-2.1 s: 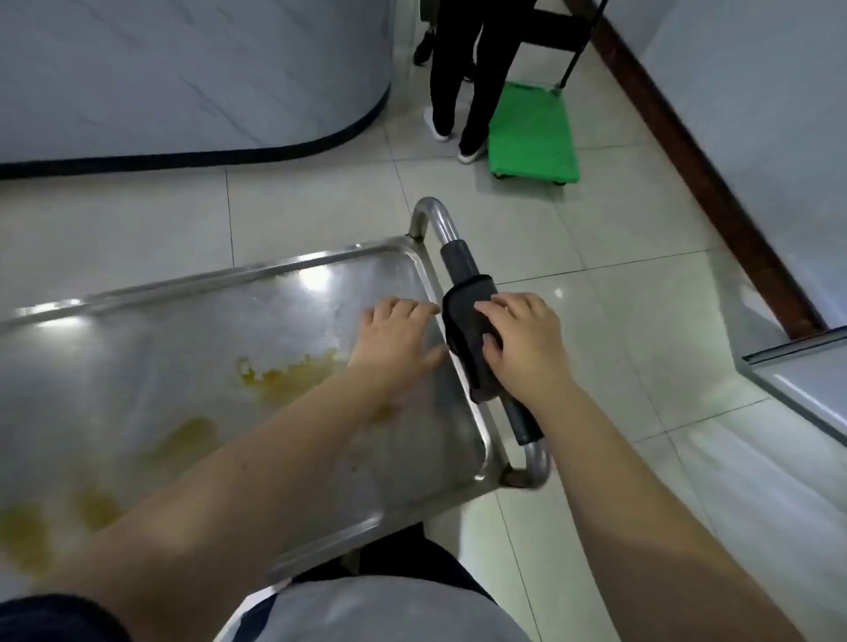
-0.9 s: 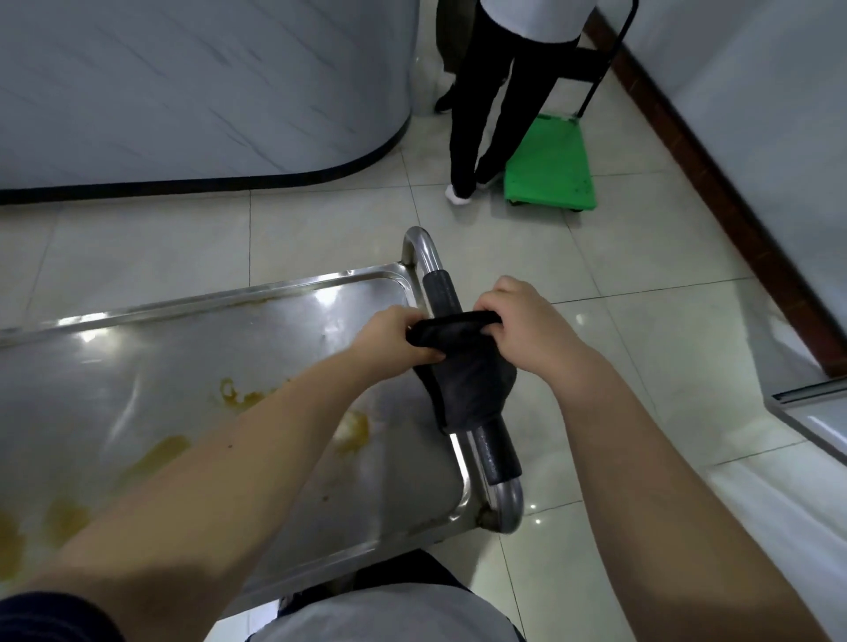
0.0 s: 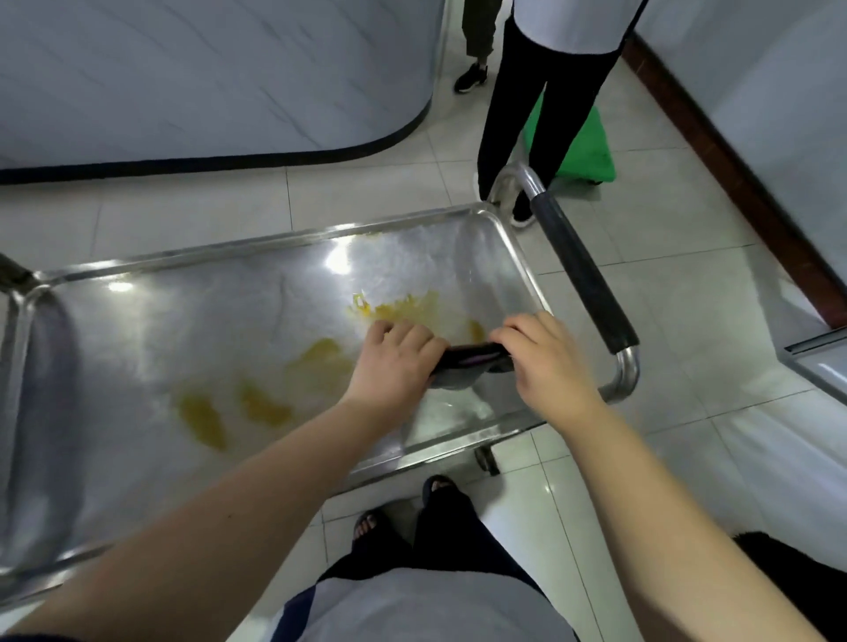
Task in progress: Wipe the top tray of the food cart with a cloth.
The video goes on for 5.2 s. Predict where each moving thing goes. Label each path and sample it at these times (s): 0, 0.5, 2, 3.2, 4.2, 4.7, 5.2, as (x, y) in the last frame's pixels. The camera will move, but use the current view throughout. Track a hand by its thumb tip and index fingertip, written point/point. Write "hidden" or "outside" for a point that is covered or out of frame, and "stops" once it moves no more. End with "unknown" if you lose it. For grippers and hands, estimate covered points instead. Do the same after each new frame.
dark folded cloth: (467, 364) (509, 402) (458, 301) (484, 379) (404, 248) (451, 385) (391, 248)
left hand: (423, 368)/(432, 350) (490, 391)/(491, 375) (389, 334)/(374, 307) (388, 343)/(370, 315) (347, 294)/(332, 269) (346, 294)/(332, 269) (345, 295)/(322, 269)
right hand: (526, 360)/(495, 339) (554, 359)/(541, 359) (433, 322)/(430, 289) (460, 401)/(450, 364) (375, 263)/(378, 232) (425, 415)/(420, 378) (355, 260)/(361, 230)

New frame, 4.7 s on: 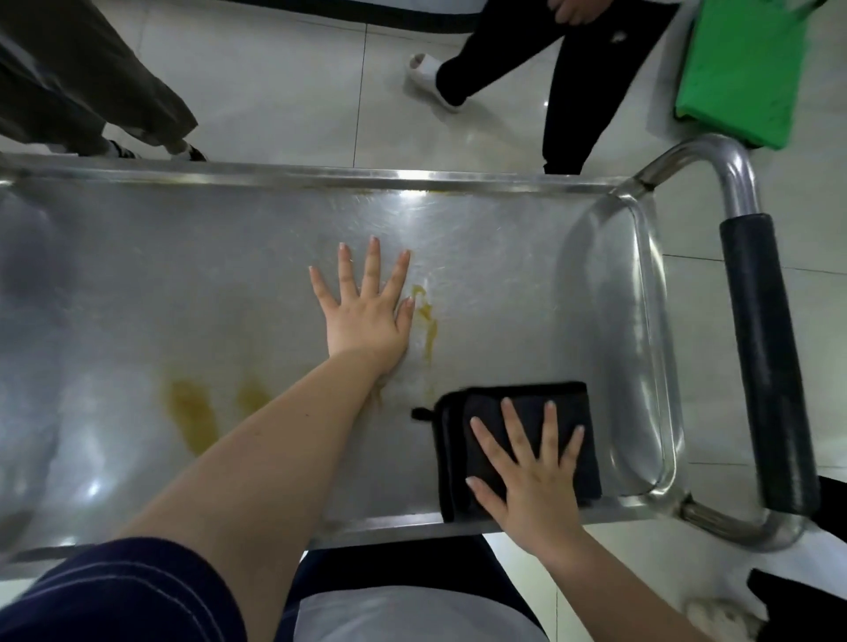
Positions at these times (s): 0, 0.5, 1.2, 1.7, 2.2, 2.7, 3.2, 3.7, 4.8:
dark folded cloth: (513, 450) (487, 232) (487, 242) (500, 311) (526, 347) (609, 385) (611, 443) (479, 448) (435, 464)
left hand: (410, 291)/(398, 247) (407, 290)/(385, 244) (409, 290)/(391, 244) (404, 289)/(392, 245) (405, 290)/(395, 247) (408, 291)/(396, 247) (409, 291)/(398, 247) (408, 292)/(397, 248) (262, 291)/(255, 249)
right hand: (469, 479)/(475, 423) (432, 238)/(452, 192) (435, 262)/(444, 212) (449, 334)/(462, 283) (474, 367)/(491, 315) (558, 398)/(576, 346) (567, 457)/(573, 403) (432, 479)/(442, 417) (386, 507)/(397, 440)

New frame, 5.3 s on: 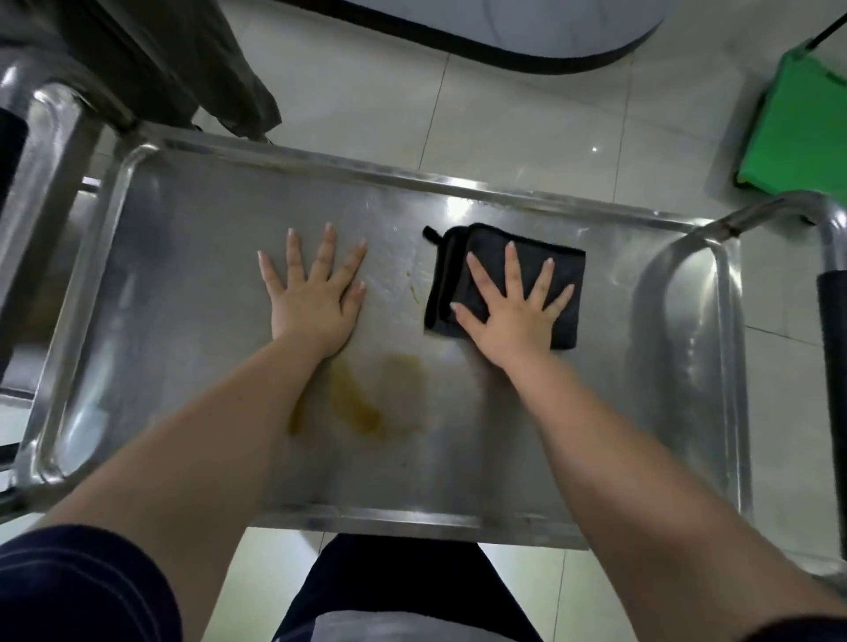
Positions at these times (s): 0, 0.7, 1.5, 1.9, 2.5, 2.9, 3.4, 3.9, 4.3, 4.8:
dark folded cloth: (507, 287) (484, 417) (563, 252) (461, 238) (462, 227) (464, 415) (470, 237) (448, 442) (422, 447) (542, 460)
right hand: (454, 302)/(477, 254) (431, 443)/(443, 388) (516, 259)/(538, 214) (411, 256)/(423, 204) (409, 234)/(429, 186) (418, 456)/(421, 391) (422, 241)/(440, 194) (398, 466)/(409, 403) (372, 462)/(391, 400) (485, 472)/(508, 416)

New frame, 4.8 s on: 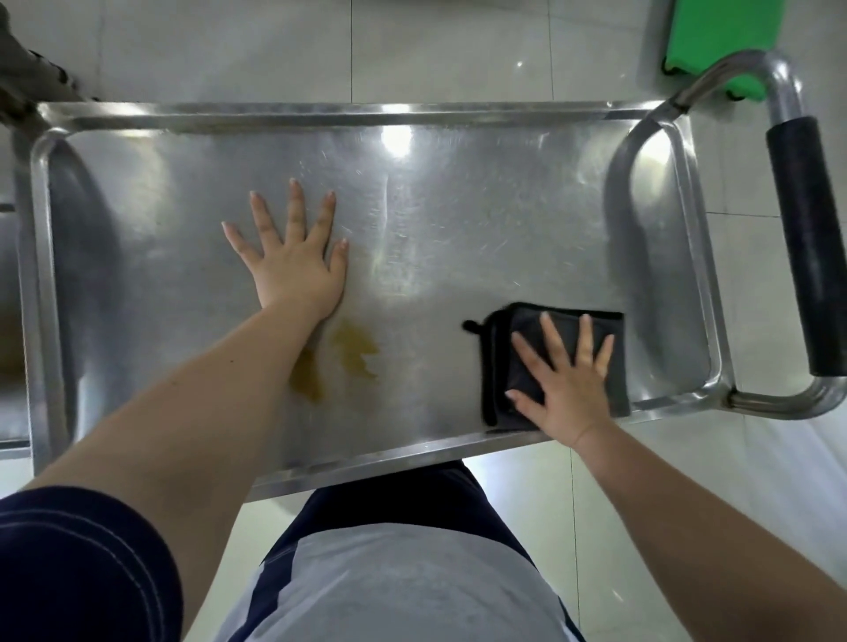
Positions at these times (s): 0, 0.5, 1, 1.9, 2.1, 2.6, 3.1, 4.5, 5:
dark folded cloth: (553, 367) (571, 326) (498, 234) (511, 162) (376, 166) (356, 176) (335, 205) (358, 335) (354, 327)
left hand: (343, 236)/(324, 193) (345, 234)/(327, 191) (343, 235)/(325, 190) (341, 233)/(322, 187) (313, 220)/(286, 166) (404, 178)/(389, 133) (394, 211)/(358, 162) (426, 326)/(391, 275) (434, 326)/(381, 271)
right hand: (505, 391)/(513, 336) (527, 339)/(547, 286) (458, 255)/(467, 202) (464, 156)/(498, 120) (319, 179)/(339, 125) (439, 181)/(445, 145) (432, 184)/(437, 146) (450, 306)/(445, 266) (452, 311)/(446, 269)

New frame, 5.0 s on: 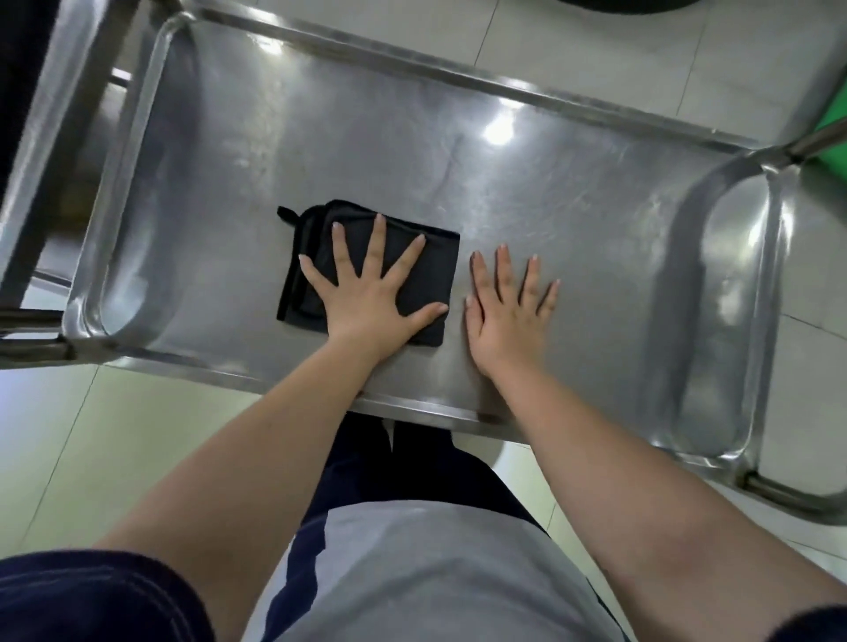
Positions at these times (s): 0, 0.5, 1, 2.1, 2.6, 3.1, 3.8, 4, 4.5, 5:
dark folded cloth: (371, 274) (353, 343) (402, 344) (270, 315) (168, 303) (231, 157) (217, 263) (217, 144) (295, 82) (215, 80)
left hand: (446, 300)/(415, 231) (425, 367)/(397, 297) (468, 373)/(446, 302) (348, 328)/(304, 261) (246, 320)/(207, 253) (305, 179)/(279, 113) (288, 287)/(269, 225) (294, 169)/(265, 100) (366, 109)/(341, 41) (295, 97)/(255, 36)
right hand: (471, 297)/(481, 256) (492, 346)/(497, 302) (495, 341)/(502, 295) (387, 270)/(399, 225) (351, 248)/(364, 207) (346, 221)/(363, 181) (354, 203)/(372, 165) (355, 206)/(371, 168) (358, 206)/(377, 164) (410, 220)/(436, 185)

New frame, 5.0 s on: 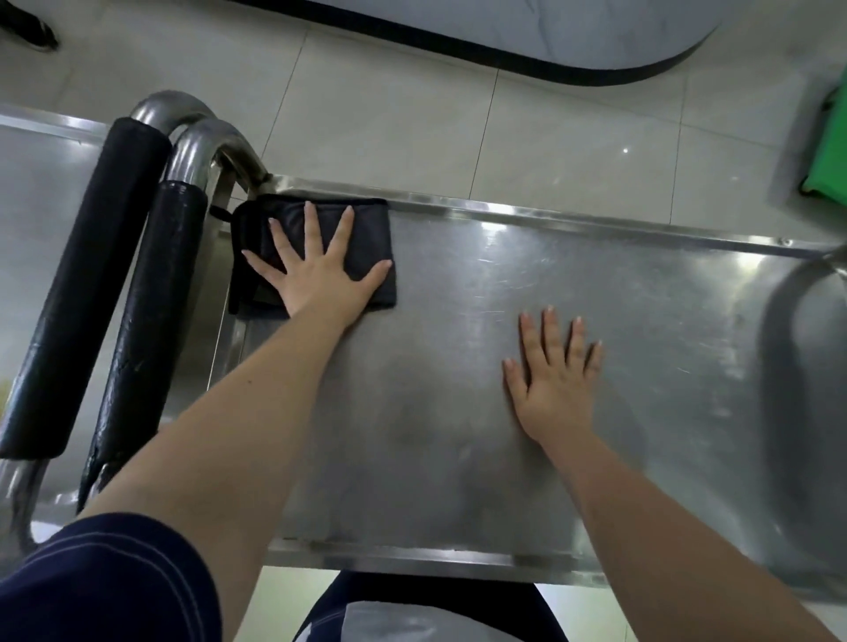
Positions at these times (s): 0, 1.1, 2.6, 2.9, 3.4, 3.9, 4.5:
dark folded cloth: (314, 255) (462, 260) (521, 463) (339, 484) (504, 508) (319, 514) (530, 497)
left hand: (390, 261)/(346, 210) (528, 285)/(498, 229) (598, 499)/(561, 426) (407, 482)/(354, 430) (580, 532)/(539, 461) (388, 509)/(340, 451) (611, 514)/(559, 447)
right hand: (509, 360)/(525, 319) (513, 364)/(532, 320) (601, 398)/(612, 355) (598, 399)/(609, 356) (599, 402)/(614, 361) (547, 445)/(546, 397) (619, 423)/(606, 395)

